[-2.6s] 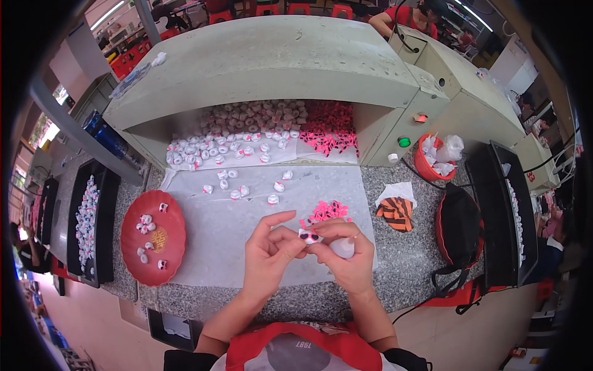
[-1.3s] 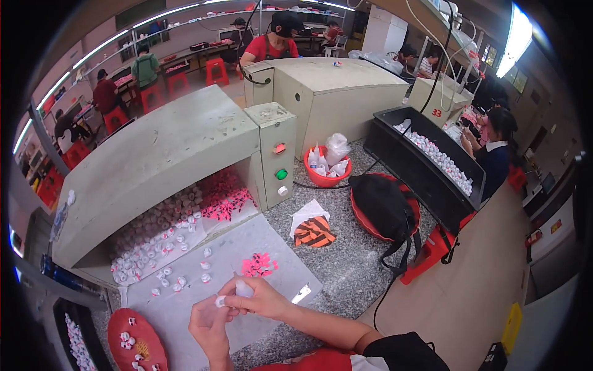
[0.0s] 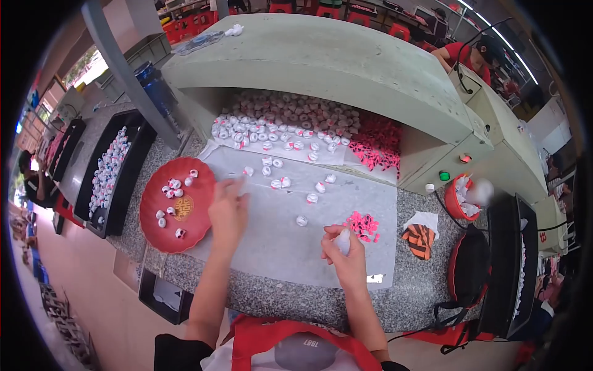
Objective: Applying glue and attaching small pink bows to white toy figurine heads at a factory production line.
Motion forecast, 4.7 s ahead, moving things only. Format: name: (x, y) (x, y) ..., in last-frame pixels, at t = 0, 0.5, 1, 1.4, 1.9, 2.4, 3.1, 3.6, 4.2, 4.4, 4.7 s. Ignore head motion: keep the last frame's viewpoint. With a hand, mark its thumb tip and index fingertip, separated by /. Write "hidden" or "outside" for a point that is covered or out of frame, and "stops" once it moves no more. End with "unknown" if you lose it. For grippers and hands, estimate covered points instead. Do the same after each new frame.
small glue bottle: (343, 242) (376, 248) (373, 282) (372, 280) (370, 284) (372, 283) (373, 288) (363, 273) (358, 215) (356, 217) (361, 215)
white toy head: (285, 182) (320, 221) (327, 226) (329, 228) (330, 229) (328, 229) (327, 233) (319, 214) (315, 205) stops
left hand: (233, 196)/(231, 182) (316, 221)/(324, 203) (325, 239)/(323, 213) (326, 241)/(322, 213) (326, 240)/(326, 216) (326, 241)/(326, 217) (327, 247)/(325, 218) (318, 223)/(317, 201) (318, 215)/(316, 203) (316, 212)/(314, 200) (316, 211)/(314, 198)
right hand: (324, 242)/(328, 232) (371, 255)/(374, 236) (364, 283)/(377, 264) (361, 279)/(374, 261) (361, 283)/(371, 266) (363, 280)/(375, 265) (365, 284)/(376, 270) (356, 268)/(372, 253) (349, 215)/(360, 207) (351, 216)/(364, 210) (357, 216)/(371, 210)

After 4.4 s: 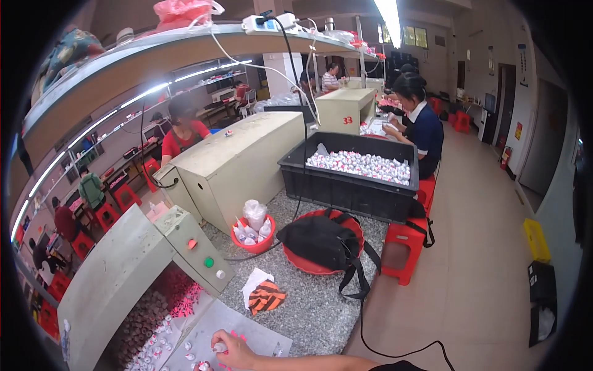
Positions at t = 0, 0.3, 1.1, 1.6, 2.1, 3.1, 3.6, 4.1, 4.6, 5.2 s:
small glue bottle: (220, 347) (217, 344) (220, 344) (220, 343) (222, 342) (222, 340) (217, 346) (232, 356) outside outside
right hand: (218, 350)/(216, 339) (217, 348)/(215, 336) (219, 347)/(217, 336) (219, 347)/(218, 335) (221, 346)/(219, 334) (220, 344)/(219, 332) (215, 354)/(209, 337) (230, 364)/(221, 346) outside/(225, 368) outside/(225, 370)

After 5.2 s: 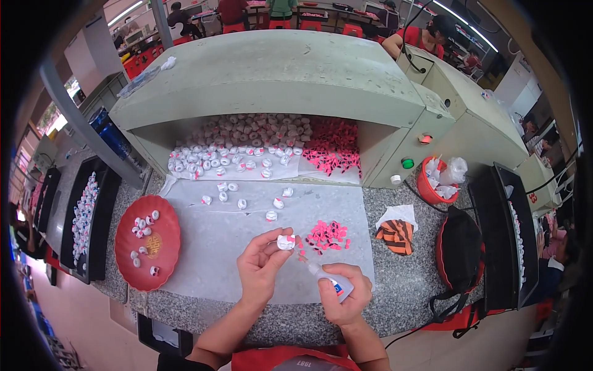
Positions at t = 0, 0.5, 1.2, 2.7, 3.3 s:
small glue bottle: (335, 284) (336, 283) (326, 247) (333, 260) (341, 256)
white toy head: (286, 242) (285, 241) (281, 232) (302, 247) (312, 256)
left hand: (286, 251)/(280, 230) (286, 251)/(279, 228) (279, 240)/(272, 221) (296, 252)/(298, 238) (306, 265)/(304, 249)
right hand: (324, 279)/(329, 268) (326, 277)/(331, 265) (315, 246)/(321, 243) (311, 254)/(313, 246) (315, 258)/(317, 248)

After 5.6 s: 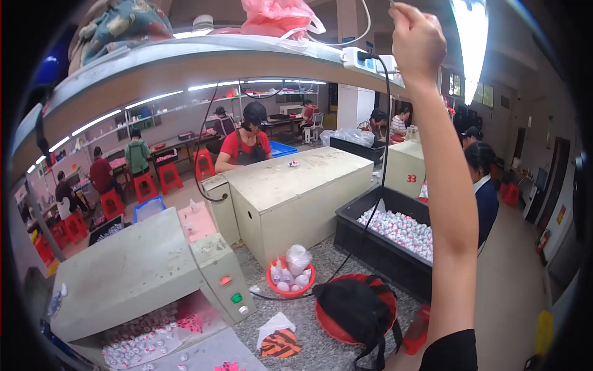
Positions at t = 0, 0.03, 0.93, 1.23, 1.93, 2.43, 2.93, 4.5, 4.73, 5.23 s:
white toy head: hidden hidden hidden hidden (290, 40) (308, 39) (299, 41) outside outside outside
white charging cable: (363, 32) (363, 31) (319, 80) (324, 64) (282, 50) (248, 42) (302, 44) hidden hidden hidden
pink plastic bag: (278, 19) (278, 19) (278, 19) (278, 19) outside outside outside hidden hidden outside
left hand: outside outside (188, 347)/(171, 328) (376, 104)/(385, 96) (290, 43)/(292, 40) (305, 49)/(308, 43) (297, 44)/(301, 38) outside/(254, 366) outside unknown
right hand: (395, 13)/(398, 9) (391, 1)/outside (334, 72)/(326, 72) (342, 51)/(334, 50) (294, 58)/(279, 57) (275, 63)/(279, 67) (300, 38)/(304, 38) outside outside unknown

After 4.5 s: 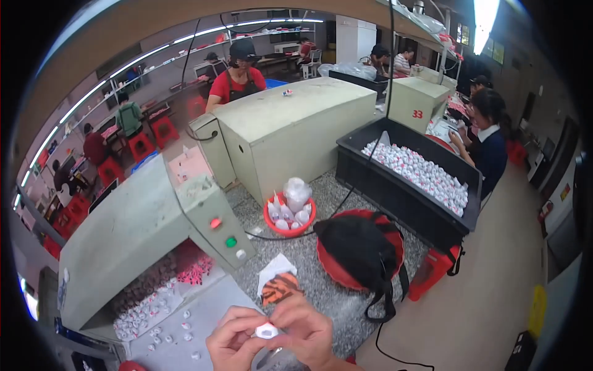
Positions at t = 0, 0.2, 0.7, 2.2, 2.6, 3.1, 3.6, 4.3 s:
small glue bottle: hidden (286, 319) (286, 319) (286, 319) (286, 319) (286, 319) (286, 319) (304, 305)
white toy head: (267, 331) outside outside (246, 363) outside outside outside outside
left hand: (257, 336)/(245, 319) outside outside outside/(236, 363) outside outside outside (196, 355)/(190, 346)
right hand: (261, 347)/(268, 326) outside outside (247, 369)/(247, 361) outside outside outside (292, 314)/(300, 299)

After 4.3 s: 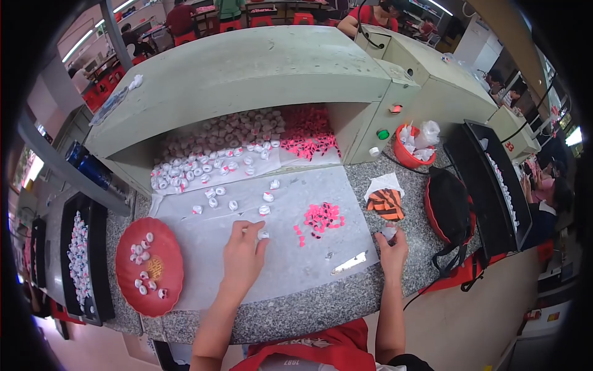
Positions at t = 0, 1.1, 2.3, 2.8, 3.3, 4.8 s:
small glue bottle: (389, 233) (316, 224) (306, 241) (303, 240) (304, 238) (308, 240)
left hand: (261, 240)/(262, 227) (246, 247)/(257, 228) (259, 244)/(250, 224) (264, 247)/(257, 227) (259, 244)/(254, 226) (271, 250)/(263, 229)
right hand: (377, 236)/(389, 225) (311, 228)/(313, 216) (309, 246)/(309, 225) (306, 243)/(308, 224) (309, 240)/(309, 223) (312, 245)/(312, 226)

